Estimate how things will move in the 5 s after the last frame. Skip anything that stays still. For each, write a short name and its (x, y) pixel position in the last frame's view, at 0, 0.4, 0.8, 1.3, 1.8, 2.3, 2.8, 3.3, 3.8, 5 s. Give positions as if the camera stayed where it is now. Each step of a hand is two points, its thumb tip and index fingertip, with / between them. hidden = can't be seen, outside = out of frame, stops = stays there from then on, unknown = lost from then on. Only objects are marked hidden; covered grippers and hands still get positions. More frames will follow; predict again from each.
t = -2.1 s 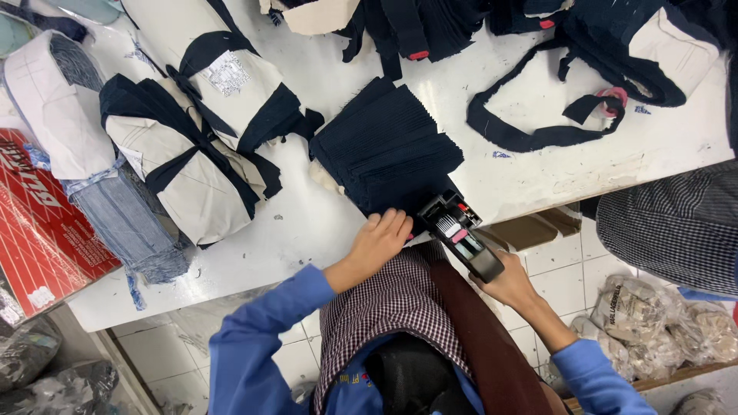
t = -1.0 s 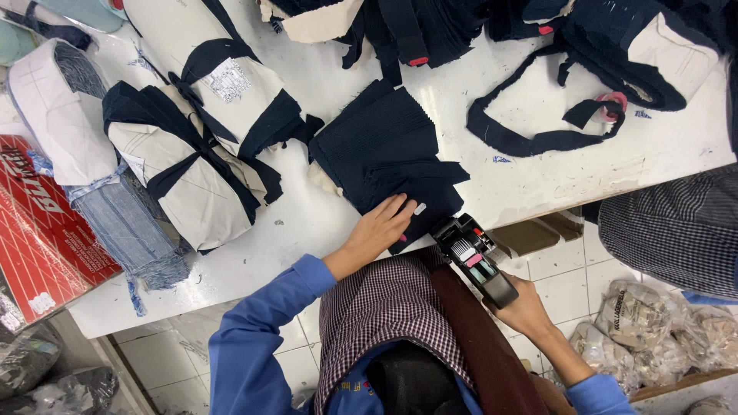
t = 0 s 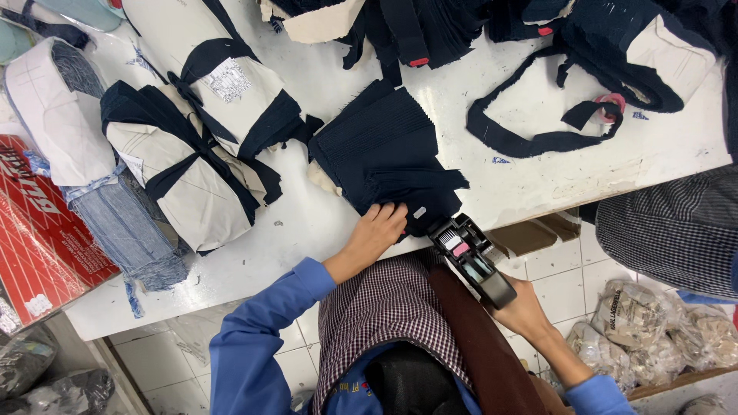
black label gun: (472, 258) (476, 266) (460, 248) (475, 260) (470, 259) (455, 245) (476, 263) (466, 255) (468, 258) (527, 194)
left hand: (402, 232)/(398, 226) (400, 223)/(397, 220) (402, 228)/(402, 221) (402, 225)/(400, 219) (401, 224)/(398, 225) (405, 228)/(403, 216) (403, 228)/(397, 226) (400, 230)/(395, 227) (398, 216)/(391, 217) (392, 208)/(383, 207)
right hand: (487, 308)/(493, 298) (492, 313)/(497, 300) (473, 297)/(481, 289) (486, 309)/(495, 301) (487, 308)/(490, 296) (466, 290)/(475, 281) (474, 298)/(484, 289) (479, 301)/(487, 291) (479, 303)/(488, 294) (506, 245)/(521, 238)

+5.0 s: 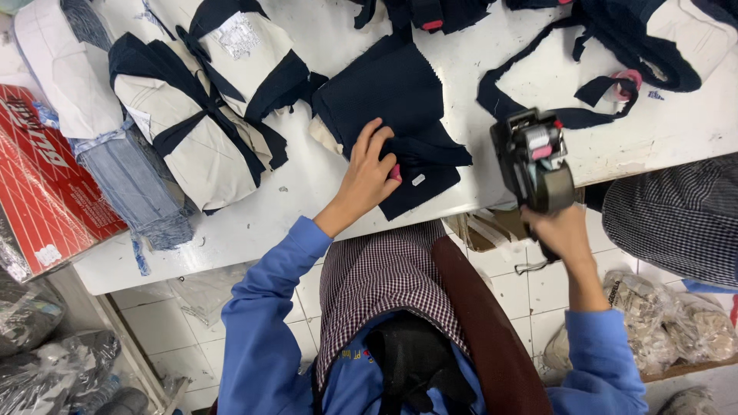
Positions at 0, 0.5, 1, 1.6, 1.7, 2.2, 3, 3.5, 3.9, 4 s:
black label gun: (535, 171) (533, 142) stops
stack of rectangular navy fabric pieces: (394, 127) (392, 135) (390, 142) (393, 144) (393, 148) (390, 141) (390, 153) stops
beige fabric piece: (324, 135) (324, 135) (324, 135) (324, 135) (324, 135) (312, 126) (400, 150) (387, 133) (390, 138) (386, 132)
left hand: (398, 179)/(389, 177) (359, 193)/(353, 178) (327, 130)/(319, 112) (349, 183)/(372, 169) (355, 197)/(376, 187) (340, 147)/(329, 135) (353, 204)/(361, 199) (360, 150)/(347, 121) (371, 157)/(320, 133) (376, 163)/(322, 153)
right hand: (511, 221)/(526, 215) (540, 153)/(575, 109) (451, 89)/(436, 77) (483, 99)/(440, 111) (489, 100)/(442, 107) (443, 85)/(426, 77) (468, 137)/(451, 126) (433, 142)/(434, 128) (454, 167)/(442, 148) (430, 173)/(411, 149)

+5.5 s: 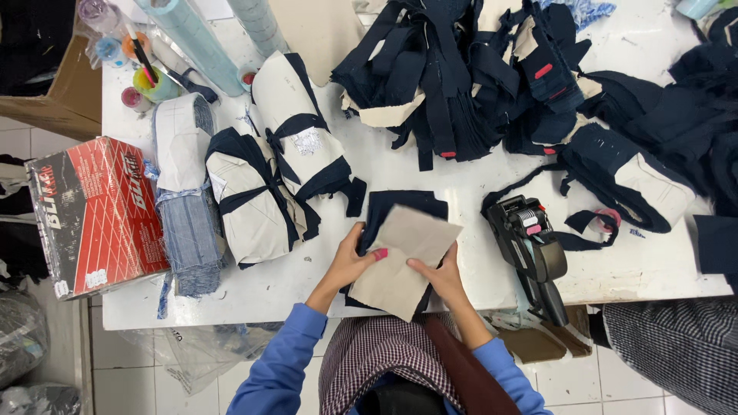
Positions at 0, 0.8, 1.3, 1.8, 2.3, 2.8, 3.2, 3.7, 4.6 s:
stack of rectangular navy fabric pieces: (398, 248) (412, 247) (417, 255) (413, 246) (412, 241) (412, 255) (411, 249) (410, 249) (407, 227)
beige fabric piece: (405, 261) (407, 285) (410, 259) (412, 236) (405, 238) (424, 265) (433, 262) (416, 246) (415, 222)
left hand: (389, 254)/(377, 229) (394, 253)/(391, 212) (394, 243)/(393, 224) (404, 249)/(385, 241) (388, 248)/(378, 251) (386, 249)/(374, 241) (363, 237)/(357, 234) (375, 258)/(354, 247) (395, 247)/(389, 251)
right hand: (405, 266)/(447, 235) (427, 252)/(439, 218) (433, 253)/(451, 221) (445, 248)/(456, 243) (432, 260)/(476, 247) (443, 274)/(455, 251) (459, 267)/(487, 260) (429, 276)/(437, 254) (390, 287)/(403, 240)

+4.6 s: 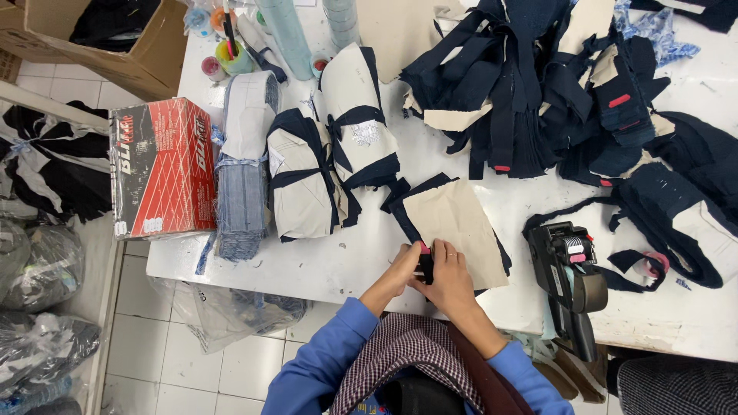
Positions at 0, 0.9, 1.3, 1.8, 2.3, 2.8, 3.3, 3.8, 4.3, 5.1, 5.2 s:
stack of rectangular navy fabric pieces: (445, 234) (449, 276) (449, 264) (430, 272) (513, 318) (610, 389) (607, 356) (588, 342) (534, 304) (427, 238) (428, 239)
beige fabric piece: (458, 231) (478, 260) (468, 232) (457, 241) hidden hidden hidden hidden hidden hidden hidden
long navy fabric strip: (544, 217) (544, 217) (544, 217) (544, 217) (544, 217) (567, 210) (507, 221) (556, 206) (444, 228) (466, 225) (463, 226)
left hand: (431, 251)/(422, 255) (413, 271)/(429, 258) (436, 274)/(407, 239) (433, 270)/(411, 244) (595, 327)/(567, 270) (596, 202)/(583, 194) (491, 204)/(488, 206) (491, 169)/(488, 165) (360, 247)/(360, 246) (452, 236)/(453, 242) (453, 240)/(454, 238)
right hand: (417, 289)/(439, 246) (436, 296)/(445, 270) (449, 285)/(449, 258) (429, 294)/(463, 261) (514, 352)/(515, 318) outside/(588, 393) (605, 380)/(607, 347) (576, 364)/(603, 338) (513, 328)/(546, 285) (475, 234)/(482, 230) (472, 236)/(474, 240)

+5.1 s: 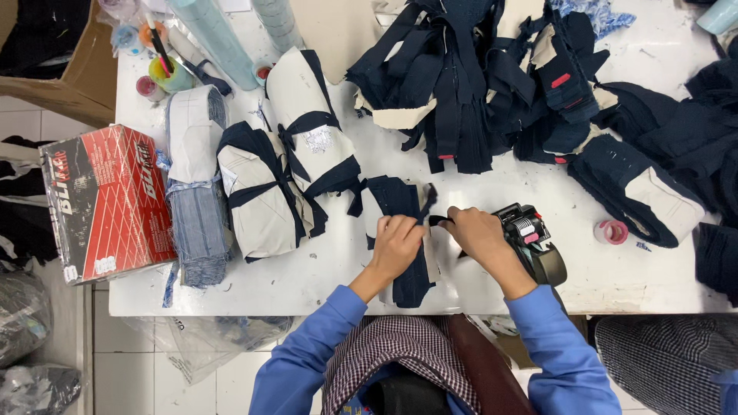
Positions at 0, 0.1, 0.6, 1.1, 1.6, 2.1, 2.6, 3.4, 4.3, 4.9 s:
stack of rectangular navy fabric pieces: (399, 240) (400, 239) (408, 240) (418, 243) (425, 245) (403, 251) (403, 251) (394, 256) (379, 251) (258, 171)
long navy fabric strip: (436, 220) (433, 222) (390, 260) (435, 241) (446, 241) (424, 247) (391, 264) (404, 254) (378, 243) (266, 161)
left hand: (422, 235)/(424, 240) (424, 238)/(425, 236) (417, 236)/(413, 243) (424, 240)/(417, 245) (433, 247)/(425, 251) (429, 281)/(424, 286) (423, 258)/(425, 249) (407, 263)/(402, 258) (382, 278)/(346, 239) (283, 202)/(231, 161)
right hand: (445, 229)/(452, 223) (441, 233)/(444, 236) (427, 276)/(430, 268) (452, 255)/(442, 241) (473, 222)/(462, 237) (449, 177)/(444, 198) (421, 274)/(406, 271) (411, 252)/(404, 254) (419, 267)/(416, 241) (621, 217)/(677, 196)

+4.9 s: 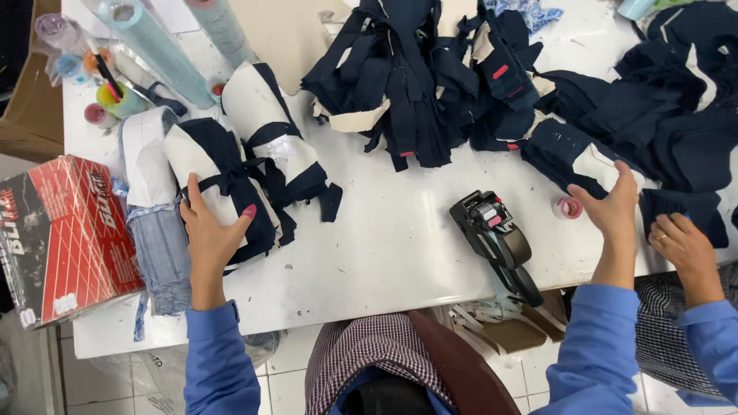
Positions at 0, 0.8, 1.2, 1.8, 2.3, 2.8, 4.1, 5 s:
stack of rectangular navy fabric pieces: (221, 188) (243, 192) (241, 191) (262, 179) stops
long navy fabric strip: (228, 176) (254, 175) (256, 174) (264, 172) (264, 172) (264, 172) (264, 172) hidden
navy fabric stack with white paper top: (577, 161) (577, 161) (581, 167) (573, 169) (562, 176) (530, 173) (531, 163) (530, 184)
left hand: (250, 216)/(192, 181) (244, 214)/(169, 204) (295, 227)/(279, 204) (605, 151)/(554, 170) (593, 156)/(548, 172) (548, 172)/(515, 171) (561, 178)/(556, 182) (404, 196)/(395, 182)
right hand: (572, 194)/(616, 169) (601, 184)/(615, 151) (624, 182)/(620, 177) (621, 170)/(633, 172) (608, 189)/(612, 192) (597, 196)/(583, 207) (612, 164)/(595, 162) (655, 119)/(682, 156)

